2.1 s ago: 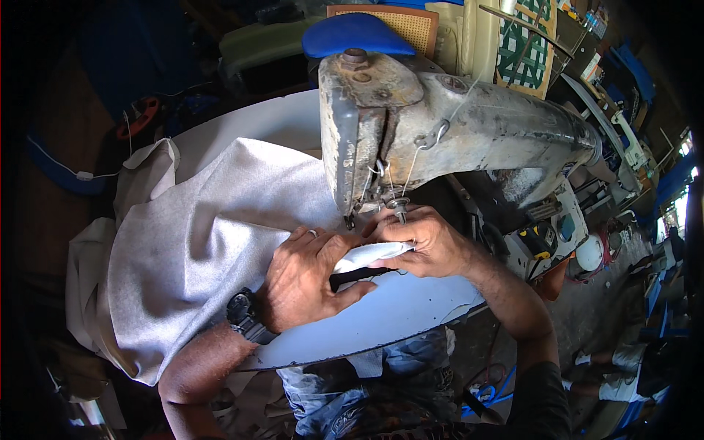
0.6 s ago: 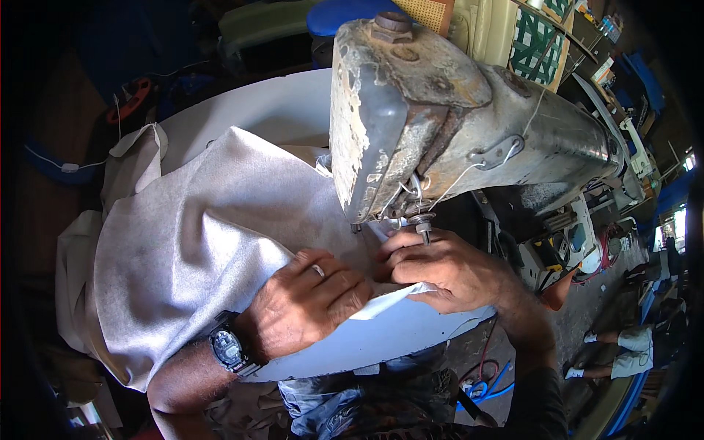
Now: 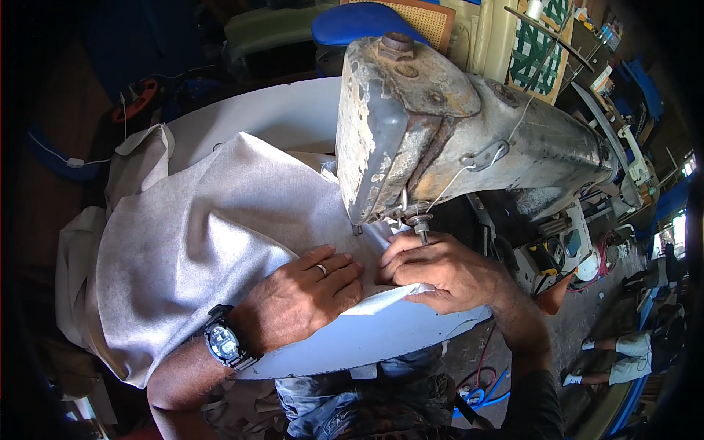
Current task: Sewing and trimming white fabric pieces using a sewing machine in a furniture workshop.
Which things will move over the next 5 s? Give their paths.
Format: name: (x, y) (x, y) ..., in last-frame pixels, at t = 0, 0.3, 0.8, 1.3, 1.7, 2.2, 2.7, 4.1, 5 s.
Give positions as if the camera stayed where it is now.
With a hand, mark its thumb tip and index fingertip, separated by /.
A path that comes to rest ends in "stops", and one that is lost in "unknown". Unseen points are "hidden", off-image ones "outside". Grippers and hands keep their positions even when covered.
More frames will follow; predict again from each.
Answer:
left hand: (343, 308)/(356, 282) (339, 292)/(351, 266) (333, 281)/(348, 253) (340, 292)/(355, 273) (337, 282)/(351, 265) (331, 271)/(349, 256) (331, 264)/(344, 244) (338, 280)/(357, 262) (342, 289)/(357, 259)
right hand: (401, 300)/(403, 287) (397, 285)/(392, 273) (394, 275)/(389, 265) (393, 284)/(390, 270) (392, 277)/(385, 263) (389, 268)/(382, 256) (390, 256)/(381, 247) (387, 265)/(380, 260) (387, 278)/(389, 273)

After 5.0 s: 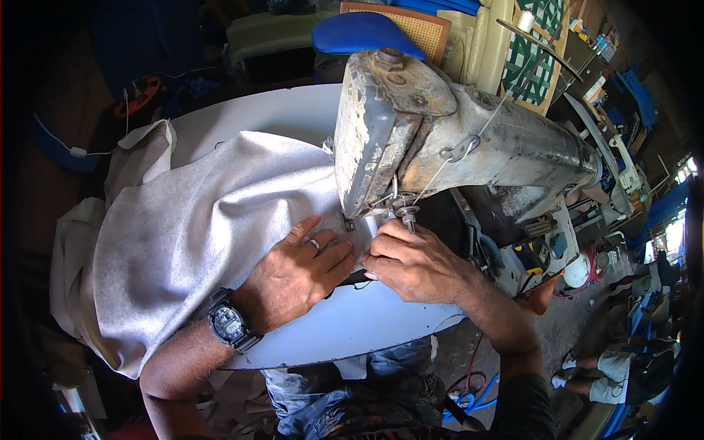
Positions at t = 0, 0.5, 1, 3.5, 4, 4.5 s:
large white sewn fabric piece: (200, 231) (196, 232) (182, 237) hidden hidden (154, 181)
left hand: (334, 282)/(348, 254) (331, 275)/(344, 252) (324, 256)/(338, 234) (438, 219)/(447, 205) (327, 154)/(328, 136) (283, 183)/(282, 169)
right hand: (377, 274)/(379, 269) (366, 288)/(366, 262) (360, 282)/(359, 247) (535, 125)/(532, 127) (528, 100)/(526, 103) (581, 131)/(579, 127)

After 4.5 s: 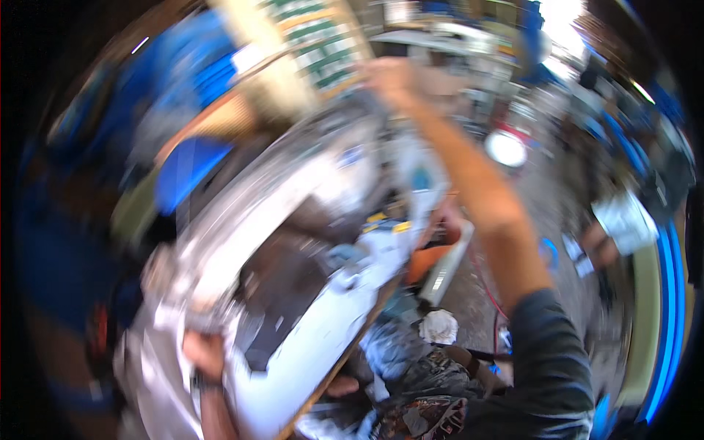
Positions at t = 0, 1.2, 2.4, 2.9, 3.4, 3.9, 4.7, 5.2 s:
large white sewn fabric piece: (152, 368) (179, 407) (179, 414) (183, 366) (170, 404) (176, 433) hidden hidden
metal tailor's scissors: (341, 258) (341, 258) (341, 258) (323, 249) (347, 298) (296, 403) (344, 251) (312, 243)
left hand: (220, 315)/(212, 307) (229, 310)/(224, 309) (222, 355)/(215, 356) (201, 385)/(199, 385) (201, 388)/(200, 392) (206, 389)/(204, 396) (221, 383)/(218, 383) (217, 381)/(210, 378)
right hand: (373, 75)/(371, 73) (403, 74)/(412, 92) (389, 78)/(391, 83) (355, 272)/(343, 255) (380, 308)/(369, 305) (325, 406)/(321, 418) (355, 287)/(365, 270) (338, 270)/(336, 260)

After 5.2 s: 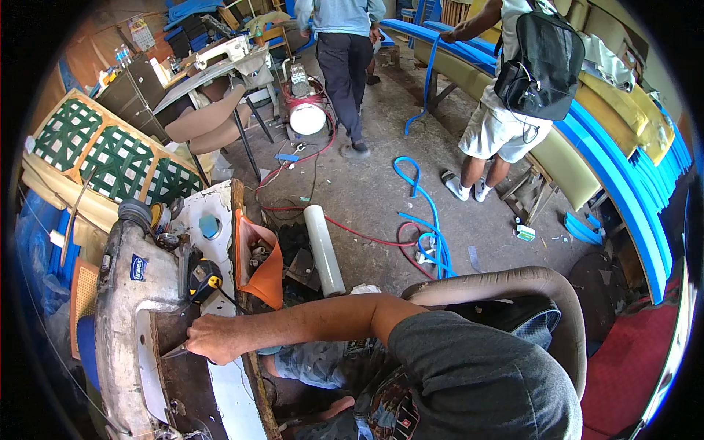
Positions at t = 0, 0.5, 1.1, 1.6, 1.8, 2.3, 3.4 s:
metal tailor's scissors: (181, 350) (183, 349) (182, 350) (181, 352) (196, 343) stops
right hand: (215, 352)/(208, 346) (213, 359)/(209, 352) (213, 361)/(210, 354) (212, 366)/(208, 357) (230, 378)/(201, 356) (301, 399)/(290, 398) (363, 355)/(333, 353)

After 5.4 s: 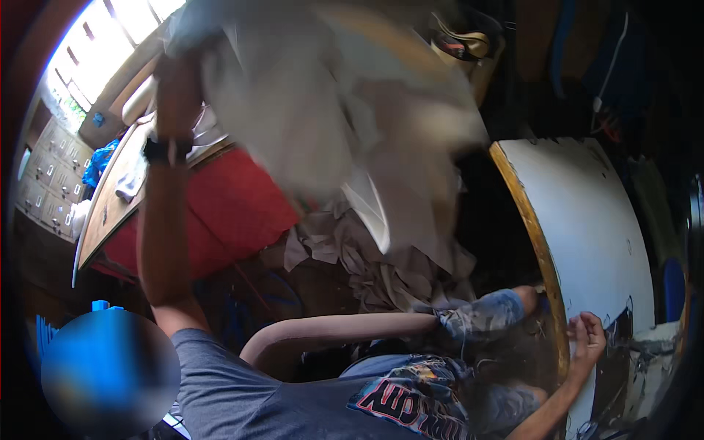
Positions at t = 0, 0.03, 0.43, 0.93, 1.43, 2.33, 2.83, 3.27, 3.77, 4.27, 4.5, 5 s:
large white sewn fabric piece: (341, 110) (313, 93) (206, 51) (206, 51) hidden hidden hidden hidden hidden hidden hidden hidden
white fabric panel: hidden hidden hidden hidden hidden (514, 240) (466, 169) (492, 148) (537, 206) (510, 313) (422, 204) (513, 312)
left hand: (223, 71)/(207, 38) (204, 67)/(188, 41) (278, 106)/(253, 95) (359, 276)/(363, 266) (402, 282)/(401, 282) (522, 251)/(522, 246) outside outside outside (543, 282)/(563, 274) (466, 234)/(485, 224) (433, 93)/(438, 83)
right hand: (579, 322)/(580, 315) (579, 318)/(580, 312) (578, 317)/(579, 310) (582, 327)/(583, 320) (573, 338)/(579, 330) (487, 290)/(523, 271) (509, 266)/(511, 262) (468, 269)/(502, 240) (555, 294)/(550, 282) (517, 326)/(528, 317) (495, 300)/(502, 294) outside

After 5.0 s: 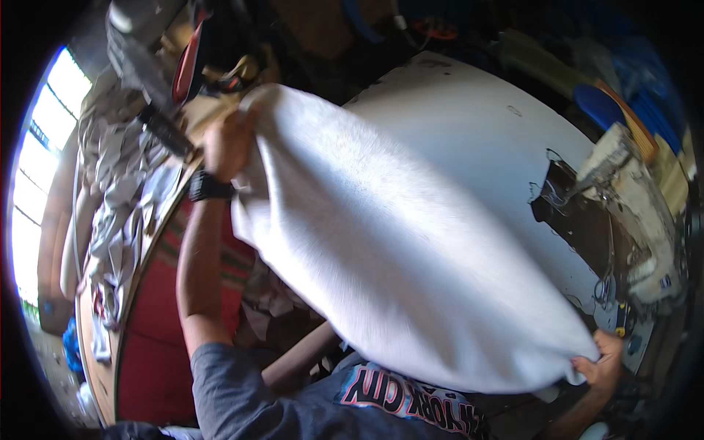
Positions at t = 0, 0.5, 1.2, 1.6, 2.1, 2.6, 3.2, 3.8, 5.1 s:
white fabric panel: (396, 258) (455, 323) (458, 309) (462, 304) (469, 295) (479, 282) (511, 271) (500, 285) (470, 258)
left hand: (238, 131)/(237, 119) (445, 293)/(449, 288) (467, 263)/(459, 263) (453, 168)/(451, 165) (455, 117)/(452, 103) (411, 107)/(402, 88) (517, 235)/(518, 229) (515, 265)/(520, 261) (455, 203)/(460, 196)
right hand: (573, 362)/(588, 357) (476, 317)/(488, 308) (470, 298)/(481, 284) (442, 295)/(454, 292) (438, 329)/(434, 307) (518, 399)/(523, 390) (517, 306)/(533, 300) (531, 271)/(537, 266) (501, 294)/(510, 293)

